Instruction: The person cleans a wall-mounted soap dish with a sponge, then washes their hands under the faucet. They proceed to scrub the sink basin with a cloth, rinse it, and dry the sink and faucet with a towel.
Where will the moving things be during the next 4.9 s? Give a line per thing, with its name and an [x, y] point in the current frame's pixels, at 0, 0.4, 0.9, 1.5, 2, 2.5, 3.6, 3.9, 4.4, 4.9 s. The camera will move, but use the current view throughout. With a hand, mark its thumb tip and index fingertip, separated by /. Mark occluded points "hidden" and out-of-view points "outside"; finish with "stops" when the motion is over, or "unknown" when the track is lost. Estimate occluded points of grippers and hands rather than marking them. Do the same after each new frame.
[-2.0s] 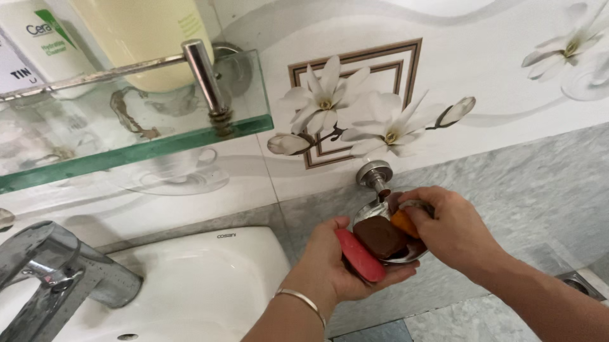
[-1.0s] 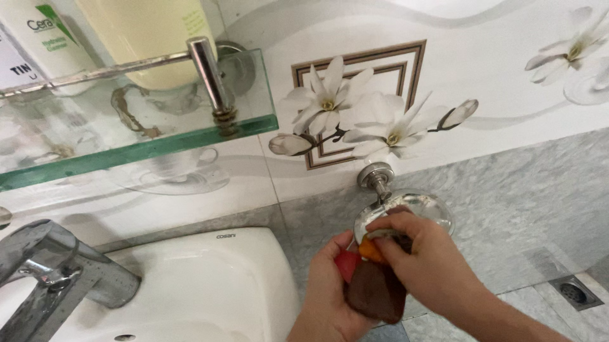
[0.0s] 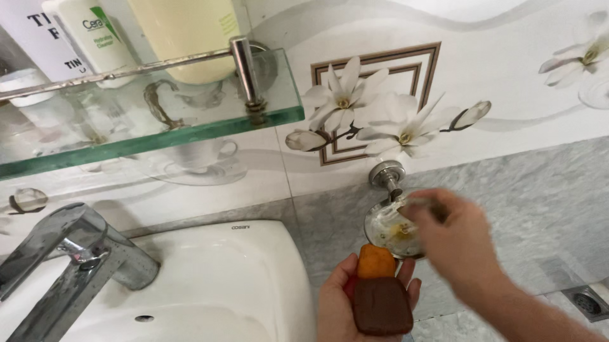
brown and orange soap pieces: [381, 294] [375, 287] [370, 282] [374, 285] [359, 291] [341, 279] [338, 278] [338, 277] [335, 275] [331, 271]
small gray-brown sponge: [426, 208] [417, 212] [392, 236] [435, 203] [390, 230] [416, 211] [384, 228] [390, 229] [386, 230] [381, 225]
left hand: [353, 262]/[381, 257] [352, 257]/[380, 251] [347, 251]/[377, 245] [356, 258]/[376, 249] [341, 263]/[355, 248] [324, 251]/[338, 237] [321, 249]/[337, 235] [321, 247]/[336, 235] [319, 246]/[335, 232] [314, 244]/[328, 229]
right hand: [409, 210]/[406, 203] [417, 214]/[407, 208] [393, 240]/[381, 230] [431, 186]/[432, 193] [393, 251]/[391, 209] [398, 227]/[413, 185] [385, 276]/[390, 227] [386, 274]/[392, 227] [389, 257]/[380, 218] [376, 248]/[378, 208]

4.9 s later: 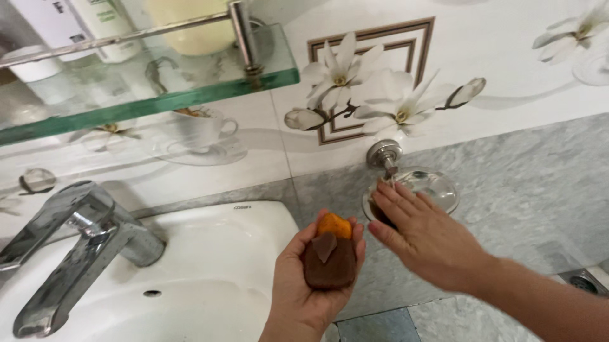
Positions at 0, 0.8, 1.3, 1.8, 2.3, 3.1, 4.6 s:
brown and orange soap pieces: [330, 253] [324, 248] [327, 250] [327, 250] [327, 250] [328, 249] outside
small gray-brown sponge: [380, 207] [409, 184] [419, 181] [423, 178] [378, 220] [368, 216] [231, 325]
left hand: [314, 226]/[327, 212] [306, 224]/[318, 209] [309, 225]/[320, 209] [309, 225]/[321, 210] [310, 225]/[321, 211] [310, 224]/[321, 209] outside/[148, 325]
right hand: [375, 229]/[376, 192] [403, 215]/[402, 179] [397, 196]/[420, 166] [416, 217]/[390, 189] [386, 242]/[379, 224] [362, 228]/[360, 217] [217, 332]/[227, 326]

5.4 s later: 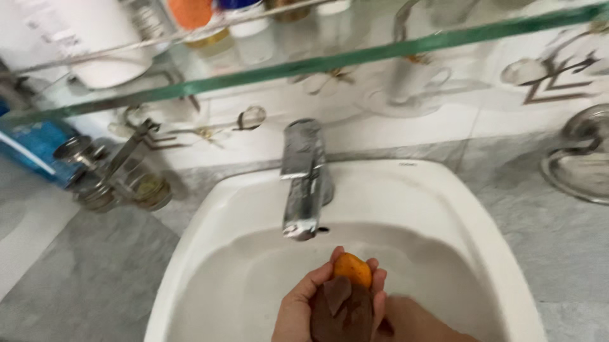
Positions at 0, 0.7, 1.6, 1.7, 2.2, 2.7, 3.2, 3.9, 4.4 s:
brown and orange soap pieces: [344, 301] [485, 207] [481, 200] [479, 203] [481, 202] [481, 201] [482, 199] [477, 202] [474, 200]
small gray-brown sponge: [535, 219] outside [592, 181] [585, 183] hidden hidden hidden outside outside
left hand: [331, 267]/[342, 250] [476, 179]/[492, 170] [467, 176]/[483, 168] [467, 177]/[485, 172] [466, 178]/[479, 172] [467, 179]/[475, 170] [469, 175]/[480, 166] [465, 179]/[478, 172] [463, 178]/[472, 169]
right hand: [378, 305]/[375, 299] outside [557, 228]/[567, 184] [561, 210]/[567, 176] [564, 216]/outside [603, 203]/outside [536, 209]/[563, 161] outside outside

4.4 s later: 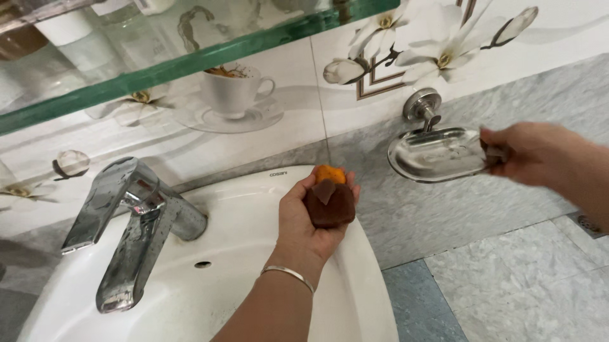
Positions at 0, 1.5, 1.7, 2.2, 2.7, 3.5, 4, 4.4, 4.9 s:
brown and orange soap pieces: [329, 198] [332, 197] [331, 197] [331, 195] [309, 171] [304, 186] [342, 201] [353, 208] [355, 207]
small gray-brown sponge: [493, 152] [448, 154] [402, 170] [343, 261] outside outside [455, 191] [514, 142] [458, 143]
left hand: [313, 179]/[324, 167] [316, 181]/[329, 169] [315, 179]/[325, 166] [314, 178]/[326, 167] [292, 153]/[308, 143] [290, 165]/[302, 155] [332, 182]/[344, 173] [343, 187]/[350, 174] [342, 188]/[350, 174]
right hand: [480, 125]/[475, 140] [437, 149]/[449, 149] [390, 185]/[402, 150] [418, 193]/[398, 176] outside [260, 317]/[265, 327] [457, 176]/[446, 184] [507, 142]/[505, 141] [451, 181]/[447, 135]

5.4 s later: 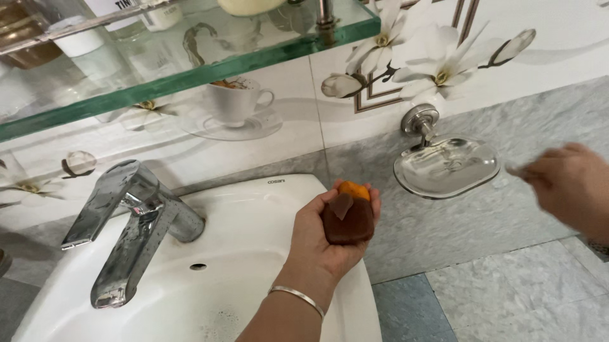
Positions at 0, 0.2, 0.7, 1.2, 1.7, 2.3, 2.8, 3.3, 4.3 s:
small gray-brown sponge: [516, 174] [549, 175] [460, 156] [465, 157] [425, 172] [546, 187] [495, 182] [442, 176] [444, 170]
right hand: [517, 180]/[521, 166] [545, 155]/[546, 171] [450, 178]/[462, 154] [439, 176]/[464, 150] [402, 190]/[426, 159] [536, 182]/[533, 188] [587, 122]/[574, 134] [440, 173]/[444, 163] [415, 205]/[433, 155]

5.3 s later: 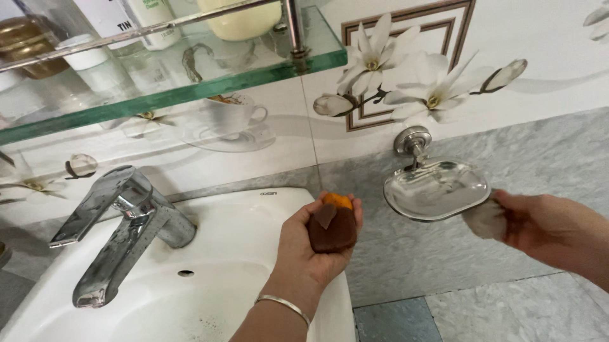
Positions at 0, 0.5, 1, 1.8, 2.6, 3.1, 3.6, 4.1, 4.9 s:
brown and orange soap pieces: [332, 223] [332, 224] [334, 221] [420, 193] [445, 189] [439, 184] [436, 187] stops
pink-red soap bar: hidden hidden hidden [395, 181] [422, 195] [421, 199] [403, 201] [381, 199] [401, 172]
small gray-brown sponge: [485, 219] [465, 175] [395, 190] [466, 185] [480, 190] [479, 189] [479, 188] [478, 188] [485, 193]
left hand: [319, 207]/[331, 194] [320, 206]/[329, 192] [321, 199]/[335, 188] [408, 164]/[420, 168] [412, 170]/[438, 175] [412, 169]/[417, 173] [406, 183]/[405, 190] [383, 179]/[382, 184] [413, 172]/[410, 172]
right hand: [505, 187]/[487, 204] [469, 171]/[478, 152] [380, 233]/[396, 181] [479, 206]/[463, 171] [481, 194]/[469, 185] [475, 194]/[466, 183] [474, 194]/[465, 184] [476, 192]/[470, 183] [482, 193]/[472, 188]

